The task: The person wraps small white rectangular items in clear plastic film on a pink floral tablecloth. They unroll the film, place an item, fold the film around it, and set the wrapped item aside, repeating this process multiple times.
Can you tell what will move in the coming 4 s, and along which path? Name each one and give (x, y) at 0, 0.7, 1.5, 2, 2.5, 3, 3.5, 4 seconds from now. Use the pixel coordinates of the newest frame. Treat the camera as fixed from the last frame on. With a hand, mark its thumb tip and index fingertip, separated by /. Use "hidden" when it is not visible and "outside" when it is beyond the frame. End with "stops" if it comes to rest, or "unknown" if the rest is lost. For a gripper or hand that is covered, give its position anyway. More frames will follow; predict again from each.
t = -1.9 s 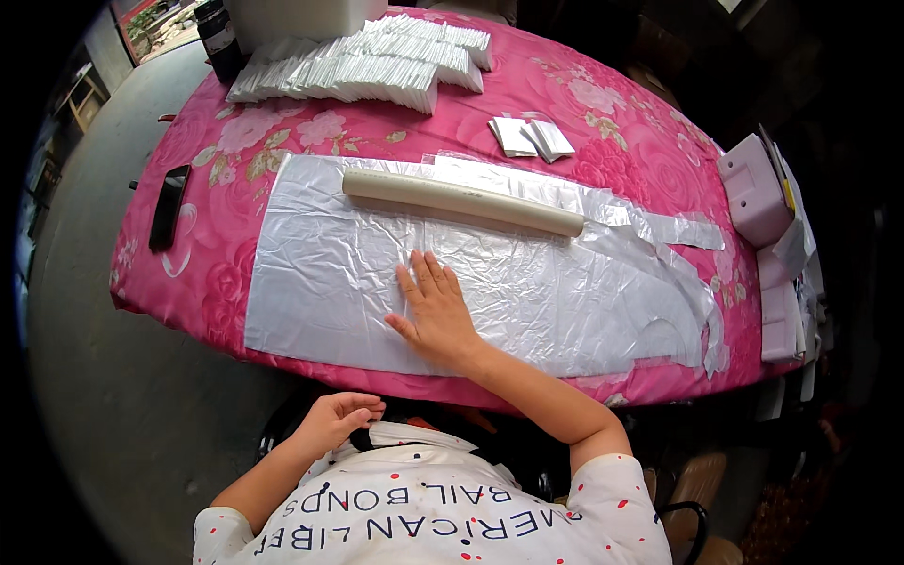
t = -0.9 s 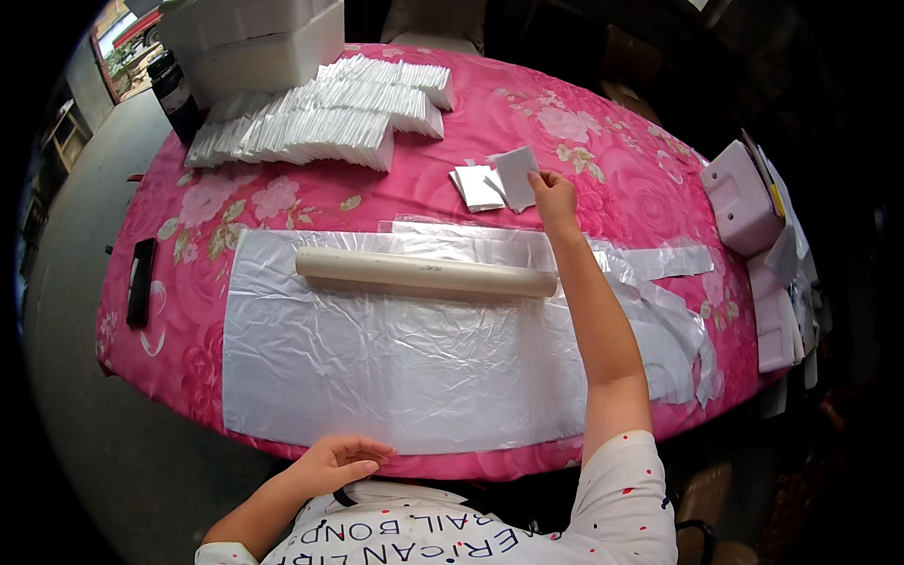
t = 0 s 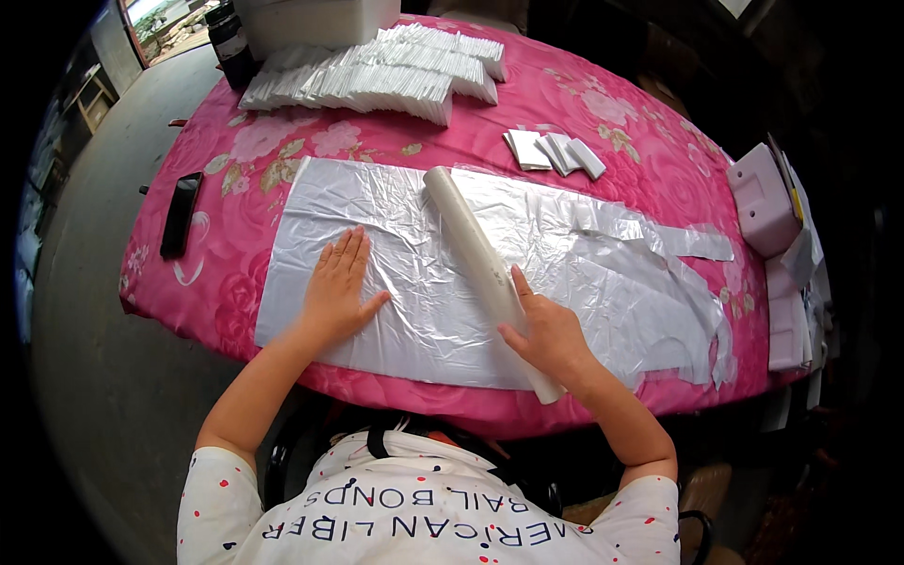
cream plastic tube: (490, 280) (612, 305) (505, 330) (522, 334) (535, 333) (527, 333) stops
thin translucent plastic bag: (473, 280) (473, 280) (473, 280) (473, 280) (514, 296) (478, 296) (501, 306) (516, 307)
left hand: (383, 294)/(365, 237) (360, 291)/(347, 233) (500, 366)/(514, 306) (518, 370)/(537, 315) (546, 361)/(552, 313) (514, 342)/(510, 341) (510, 308)/(509, 317) (480, 296)/(478, 294)
right hand: (503, 329)/(518, 266) (603, 332)/(633, 289) (509, 369)/(533, 324) (676, 327)/(682, 314) (588, 339)/(602, 339) (515, 360)/(525, 335) (606, 329)/(606, 324) (713, 316)/(720, 311)

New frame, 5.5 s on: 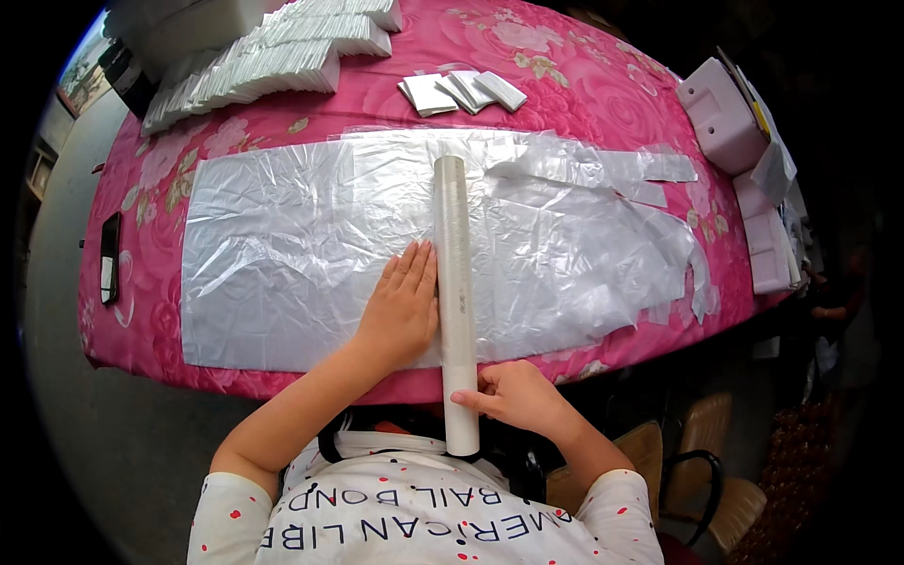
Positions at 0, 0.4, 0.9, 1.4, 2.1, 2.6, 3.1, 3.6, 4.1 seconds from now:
cream plastic tube: (456, 301) (456, 301) (456, 301) (456, 301) (459, 300) (446, 300) (282, 291) (219, 286) (219, 275)
thin translucent plastic bag: (438, 261) (434, 256) (438, 253) (412, 246) (354, 251) (355, 260) (277, 256) (221, 259) (206, 237)
left hand: (432, 300)/(431, 253) (429, 300)/(430, 251) (432, 303)/(432, 256) (430, 303)/(427, 259) (382, 241)/(390, 209) (374, 162)/(394, 169) (187, 335)/(199, 317) (247, 404)/(193, 366) (230, 440)/(250, 367)
right hand: (455, 397)/(480, 399) (451, 183)/(446, 200) (651, 148)/(641, 137) (303, 83)/(281, 75) (405, 318)/(389, 281) (454, 330)/(435, 281) (262, 323)/(244, 291) (187, 280)/(181, 234) (210, 304)/(201, 285)

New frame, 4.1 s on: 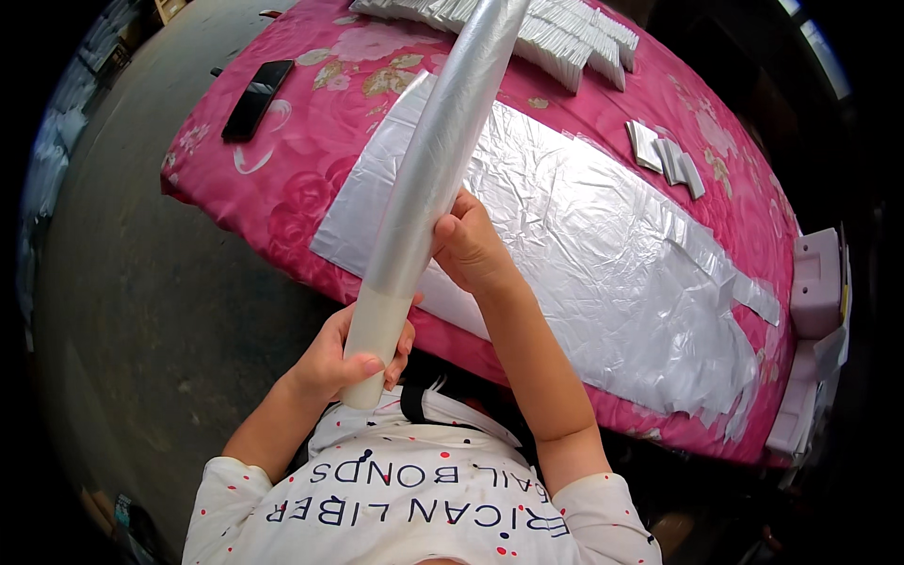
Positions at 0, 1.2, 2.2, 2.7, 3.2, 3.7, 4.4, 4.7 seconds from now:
cream plastic tube: (427, 191) (473, 239) (441, 323) (376, 400) (529, 292) (534, 289) (665, 230) (555, 318)
thin translucent plastic bag: (442, 148) (503, 195) (482, 291) (590, 260) (553, 264) (574, 247) (563, 260) (546, 274)
left hand: (380, 365)/(417, 295) (422, 296)/(441, 319) (405, 383)/(407, 370) (307, 424)/(323, 412) (511, 296)/(544, 264) (490, 402)/(536, 345) (494, 408)/(540, 354) (492, 384)/(530, 364)
right hand: (446, 219)/(405, 188) (429, 308)/(433, 301) (569, 210)/(570, 218) (675, 212)/(674, 219) (619, 188)/(617, 191) (627, 169)/(621, 172) (671, 273)/(683, 251) (582, 337)/(581, 304)

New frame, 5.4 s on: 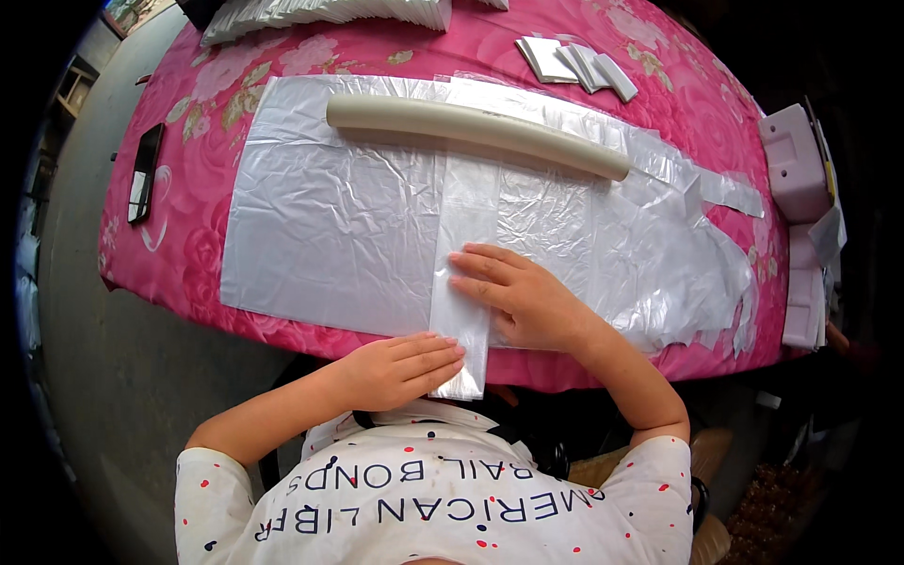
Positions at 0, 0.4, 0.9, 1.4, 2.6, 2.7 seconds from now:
thin translucent plastic bag: (466, 261) (464, 276) (470, 220) (471, 211) (464, 228) (466, 228)
left hand: (430, 381)/(456, 364) (438, 331)/(460, 282) (476, 305)/(469, 232) (463, 288)/(466, 228) (452, 238)/(423, 188) (451, 237)/(422, 184)
right hand: (496, 304)/(455, 281) (490, 296)/(479, 278) (487, 233)/(490, 253) (490, 260)/(480, 215) (484, 238)/(490, 254) (484, 239)/(491, 254)

